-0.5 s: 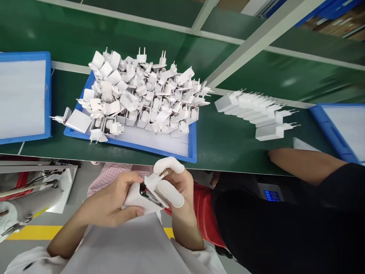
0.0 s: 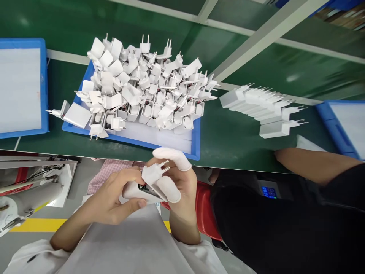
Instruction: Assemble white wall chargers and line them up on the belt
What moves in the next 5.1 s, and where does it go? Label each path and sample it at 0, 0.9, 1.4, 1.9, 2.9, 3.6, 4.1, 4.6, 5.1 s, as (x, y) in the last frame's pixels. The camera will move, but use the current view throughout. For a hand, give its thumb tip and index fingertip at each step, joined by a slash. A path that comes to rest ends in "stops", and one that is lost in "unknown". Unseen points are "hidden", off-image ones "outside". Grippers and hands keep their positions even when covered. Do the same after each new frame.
white wall charger: (145, 186) (153, 179) (152, 180) (150, 196) (139, 171) (251, 122) (263, 117) (260, 121) (260, 121)
left hand: (143, 201)/(144, 182) (143, 192)/(159, 182) (137, 193)/(145, 194) (134, 198)/(128, 189) (140, 180)/(133, 167) (137, 158)/(138, 151) (128, 151)/(128, 149) unknown
right hand: (156, 174)/(156, 155) (156, 187)/(168, 177) (146, 193)/(152, 186) (155, 214)/(148, 182) (140, 184)/(148, 169) (264, 116)/(260, 120) (266, 113)/(278, 112) (216, 129)/(223, 125) (191, 127)/(207, 117)

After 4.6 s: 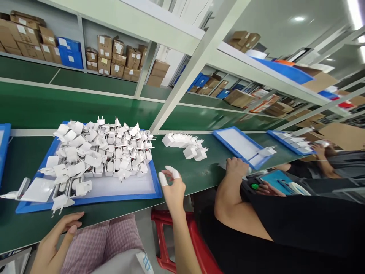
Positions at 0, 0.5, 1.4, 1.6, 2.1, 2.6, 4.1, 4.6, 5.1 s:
white wall charger: hidden (147, 172) (108, 271) (106, 257) (104, 242) (109, 255) (105, 247) (99, 230) (101, 245)
right hand: (162, 171)/(166, 166) (146, 174)/(154, 164) outside/(121, 252) (115, 265)/(120, 234) (111, 249)/(111, 226) (114, 258)/(106, 246) (110, 249)/(102, 238) (101, 256)/(104, 231) (106, 253)/(101, 247)

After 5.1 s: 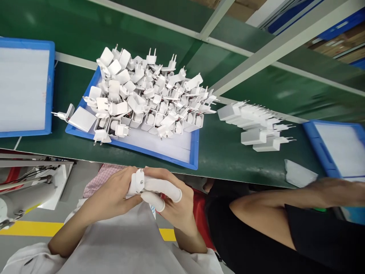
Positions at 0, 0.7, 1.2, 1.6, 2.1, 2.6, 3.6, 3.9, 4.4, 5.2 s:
white wall charger: (136, 183) (144, 197) (144, 194) (136, 172) (133, 166) (133, 169) (133, 165) (131, 164) (234, 138) (243, 132)
left hand: (141, 191)/(142, 186) (144, 199)/(144, 194) (146, 198)/(146, 193) (136, 176)/(139, 170) (127, 158)/(131, 157) (127, 154)/(133, 157) (126, 155)/(132, 156) (120, 154)/(126, 153) (113, 149)/(117, 148) (113, 153)/(118, 152)
right hand: (144, 192)/(143, 187) (153, 212)/(156, 186) (153, 208)/(148, 194) (139, 176)/(140, 163) (136, 163)/(133, 159) (136, 160)/(139, 162) (138, 170)/(135, 162) (134, 168)/(132, 159) (242, 135)/(248, 137) (150, 146)/(157, 130)

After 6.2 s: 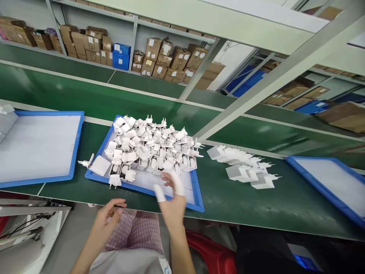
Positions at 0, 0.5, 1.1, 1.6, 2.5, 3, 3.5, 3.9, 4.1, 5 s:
white wall charger: hidden (181, 170) (156, 244) (154, 240) (152, 248) (151, 247) (150, 250) (151, 254) (151, 255) (151, 222)
left hand: (121, 206)/(124, 201) (131, 211)/(134, 206) (161, 243)/(166, 219) (162, 247)/(161, 235) (155, 252)/(157, 231) (148, 247)/(154, 229) (148, 253)/(153, 231) (147, 256)/(153, 234) (143, 252)/(152, 234) (141, 226)/(148, 218)
right hand: (157, 182)/(169, 168) (177, 176)/(184, 164) (165, 249)/(167, 226) (167, 245)/(161, 233) (161, 252)/(166, 231) (161, 242)/(161, 228) (157, 248)/(158, 234) (161, 252)/(158, 246) (160, 252)/(154, 249) (152, 240)/(164, 233)

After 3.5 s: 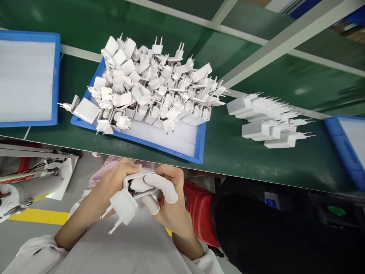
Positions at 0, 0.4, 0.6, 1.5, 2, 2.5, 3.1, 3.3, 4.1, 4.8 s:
white wall charger: (136, 189) (136, 192) (136, 192) (141, 167) (145, 181) (146, 188) (147, 182) (152, 181) (136, 177) (131, 176)
left hand: (135, 190)/(141, 173) (134, 192)/(141, 176) (131, 189)/(140, 176) (132, 170)/(139, 164) (146, 187)/(147, 178) (152, 197)/(146, 188) (147, 195)/(146, 173) (150, 196)/(146, 189) (134, 191)/(135, 186) (137, 193)/(123, 169)
right hand: (143, 188)/(144, 177) (146, 191)/(143, 186) (146, 191)/(139, 189) (139, 181)/(153, 176) (159, 188)/(161, 190) (160, 196)/(155, 198) (163, 189)/(162, 193) (167, 184)/(167, 186) (145, 184)/(149, 183) (148, 187)/(144, 189)

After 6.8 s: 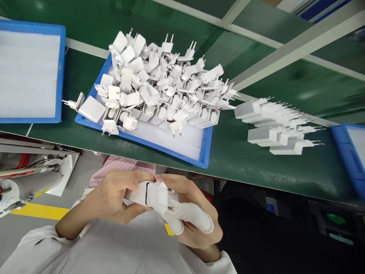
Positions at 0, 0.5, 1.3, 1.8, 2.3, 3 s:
white wall charger: (147, 194) (139, 171) (136, 155) stops
left hand: (155, 208)/(142, 200) (140, 174)/(142, 158) (133, 146)/(137, 151) (132, 147)/(139, 148) (131, 146)/(139, 148) (129, 149)/(134, 149)
right hand: (161, 208)/(164, 217) (144, 180)/(143, 173) (143, 158)/(143, 149) (141, 154)/(142, 149) (140, 148)/(140, 151) (135, 162)/(135, 153)

